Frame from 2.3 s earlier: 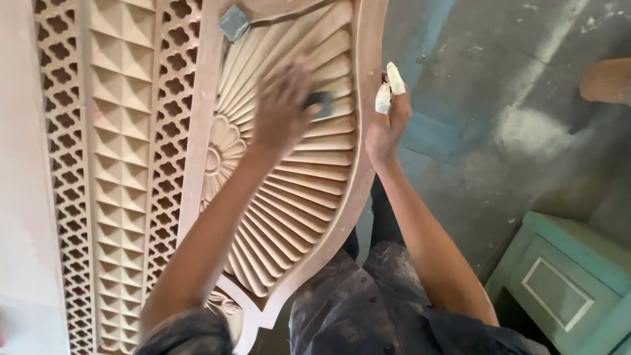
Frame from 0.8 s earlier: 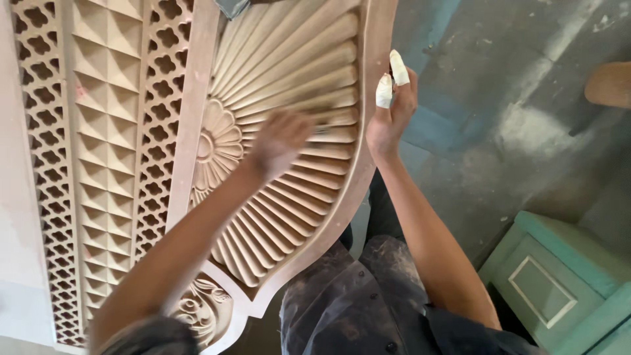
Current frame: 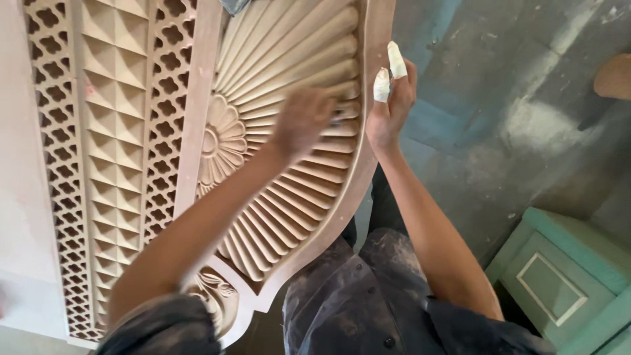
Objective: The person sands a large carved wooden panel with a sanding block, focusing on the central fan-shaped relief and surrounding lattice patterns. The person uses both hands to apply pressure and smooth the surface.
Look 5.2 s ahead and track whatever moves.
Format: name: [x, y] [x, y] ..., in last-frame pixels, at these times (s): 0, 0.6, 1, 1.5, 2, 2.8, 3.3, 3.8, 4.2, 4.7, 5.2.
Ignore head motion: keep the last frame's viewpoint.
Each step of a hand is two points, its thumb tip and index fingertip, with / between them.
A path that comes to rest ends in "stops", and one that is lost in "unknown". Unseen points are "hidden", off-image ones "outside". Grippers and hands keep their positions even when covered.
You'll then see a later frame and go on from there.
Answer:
dark grey folded sandpaper piece: [333, 117] [314, 113] [317, 115] [348, 107] [316, 104] [326, 112] [266, 119] [309, 109] [328, 111] [304, 119] [322, 107]
left hand: [317, 113]/[318, 105] [329, 114]/[321, 104] [327, 113]/[331, 108] [336, 121]/[331, 95] [323, 115]/[321, 80] [346, 145]/[337, 114] [303, 135]/[290, 105] [346, 140]/[332, 108] [362, 142]/[354, 105] [334, 136]/[344, 101] [341, 137]/[347, 109]
right hand: [384, 72]/[392, 46] [387, 71]/[391, 50] [384, 72]/[393, 47] [385, 75]/[388, 57] [391, 69]/[398, 44] [381, 73]/[387, 50] [384, 74]/[386, 48] [387, 74]/[390, 50] [387, 71]/[386, 57] [385, 68]/[386, 53] [381, 76]/[380, 63]

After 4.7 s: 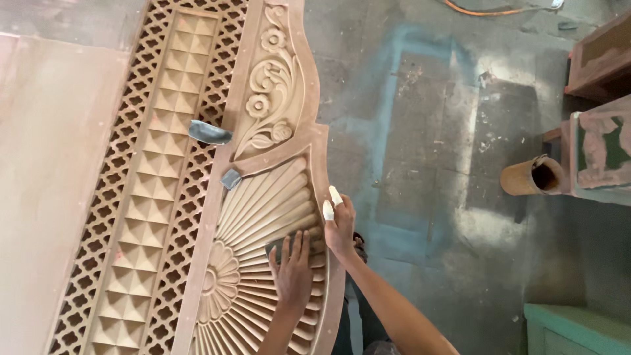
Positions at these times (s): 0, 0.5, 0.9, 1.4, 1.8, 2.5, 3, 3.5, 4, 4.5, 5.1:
dark grey folded sandpaper piece: [283, 248] [296, 237] [288, 247] [277, 246] [297, 258] [275, 268] [245, 237] [264, 239] [245, 225] [255, 255] [253, 228]
left hand: [308, 257]/[310, 229] [314, 257]/[314, 235] [297, 260]/[300, 238] [286, 267]/[292, 237] [317, 266]/[308, 249] [288, 278]/[288, 278] [257, 273]/[233, 282] [256, 274]/[235, 280] [257, 289]/[238, 292] [248, 308]/[229, 307] [249, 307]/[231, 307]
right hand: [328, 201]/[328, 193] [328, 206]/[326, 200] [327, 204]/[327, 192] [330, 202]/[330, 189] [328, 197]/[330, 184] [281, 263]/[272, 253] [255, 239]/[238, 227] [262, 251]/[238, 257] [249, 256]/[223, 237] [241, 271]/[228, 252] [254, 263]/[244, 251]

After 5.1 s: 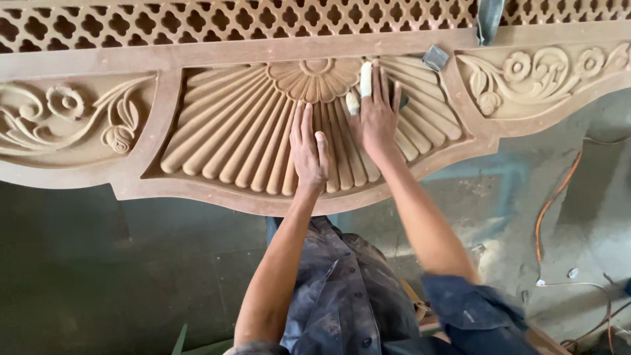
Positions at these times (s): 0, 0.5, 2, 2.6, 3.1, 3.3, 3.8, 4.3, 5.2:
dark grey folded sandpaper piece: [390, 102] [359, 135] [349, 159] [343, 151] [347, 151] [342, 118] [345, 130] [348, 155] [354, 150]
left hand: [320, 129]/[306, 104] [310, 127]/[298, 100] [311, 146]/[293, 121] [317, 148]/[298, 123] stops
right hand: [348, 112]/[358, 96] [322, 149]/[335, 116] [350, 166]/[355, 160] [346, 164]/[346, 148] [348, 149]/[351, 145] [347, 141]/[349, 139] [349, 143]/[351, 145] [350, 155]/[351, 149] [350, 152]/[359, 141]

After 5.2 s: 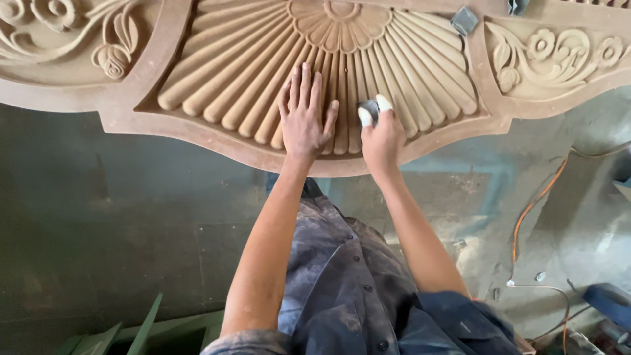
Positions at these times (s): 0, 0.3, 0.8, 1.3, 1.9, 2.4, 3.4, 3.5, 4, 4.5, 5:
dark grey folded sandpaper piece: [370, 108] [369, 143] [359, 163] [368, 81] [368, 87] [369, 112] [371, 53] [370, 59] [374, 52] [367, 59] [367, 52]
left hand: [334, 101]/[314, 72] [334, 102]/[315, 72] [332, 100]/[314, 72] [333, 99]/[315, 71] [334, 97]/[316, 68] [335, 99]/[317, 70] [382, 88]/[363, 53] [386, 78]/[363, 52] [379, 86]/[365, 59] [372, 82]/[362, 60] [371, 72]/[363, 56]
right hand: [365, 110]/[375, 99] [367, 138]/[368, 127] [367, 124]/[369, 107] [363, 103]/[388, 83] [368, 105]/[377, 82] [368, 117]/[376, 100] [409, 101]/[424, 75] [410, 82]/[422, 56] [405, 62]/[414, 29] [401, 66]/[414, 31] [398, 67]/[413, 29]

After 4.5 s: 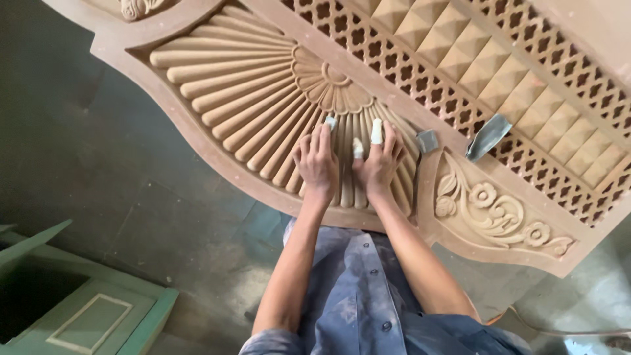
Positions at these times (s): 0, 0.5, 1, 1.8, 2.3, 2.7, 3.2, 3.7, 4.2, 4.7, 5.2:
dark grey folded sandpaper piece: [330, 122] [333, 117] [327, 130] [318, 159] [318, 165] [315, 161] [327, 131] [332, 143] [341, 194] [321, 203] [314, 200]
left hand: [326, 142]/[325, 120] [329, 134]/[327, 118] [328, 138]/[326, 119] [322, 179]/[320, 153] [322, 179]/[320, 153] [340, 175]/[321, 149] [342, 168]/[328, 138] [347, 176]/[332, 151] [329, 235]/[323, 223] [295, 231]/[291, 222] [289, 235]/[282, 227]
right hand: [358, 144]/[379, 123] [354, 143]/[378, 122] [353, 143]/[379, 121] [352, 140]/[377, 120] [352, 141]/[376, 120] [352, 139]/[375, 118] [364, 137]/[376, 119] [369, 145]/[375, 129] [335, 199]/[338, 172] [317, 229]/[302, 202] [318, 227]/[300, 205]

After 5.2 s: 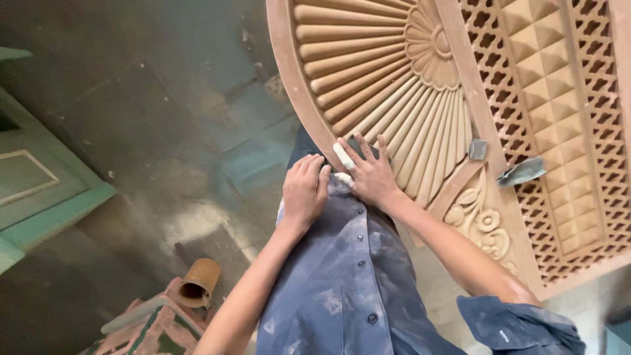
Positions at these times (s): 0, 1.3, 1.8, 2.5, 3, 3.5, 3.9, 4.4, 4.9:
dark grey folded sandpaper piece: [355, 150] [318, 88] [307, 70] [335, 131] [311, 68] outside outside outside outside
left hand: [327, 168]/[321, 157] [315, 153]/[311, 143] [299, 147]/[294, 139] [293, 151]/[289, 142] [289, 119]/[285, 109] [249, 78]/[249, 73] [241, 43]/[241, 39] [236, 5]/[243, 2] [226, 8]/[231, 7]
right hand: [344, 178]/[341, 147] [323, 112]/[325, 108] [315, 88]/[315, 85] [337, 140]/[341, 136] [309, 79]/[314, 65] outside outside outside outside

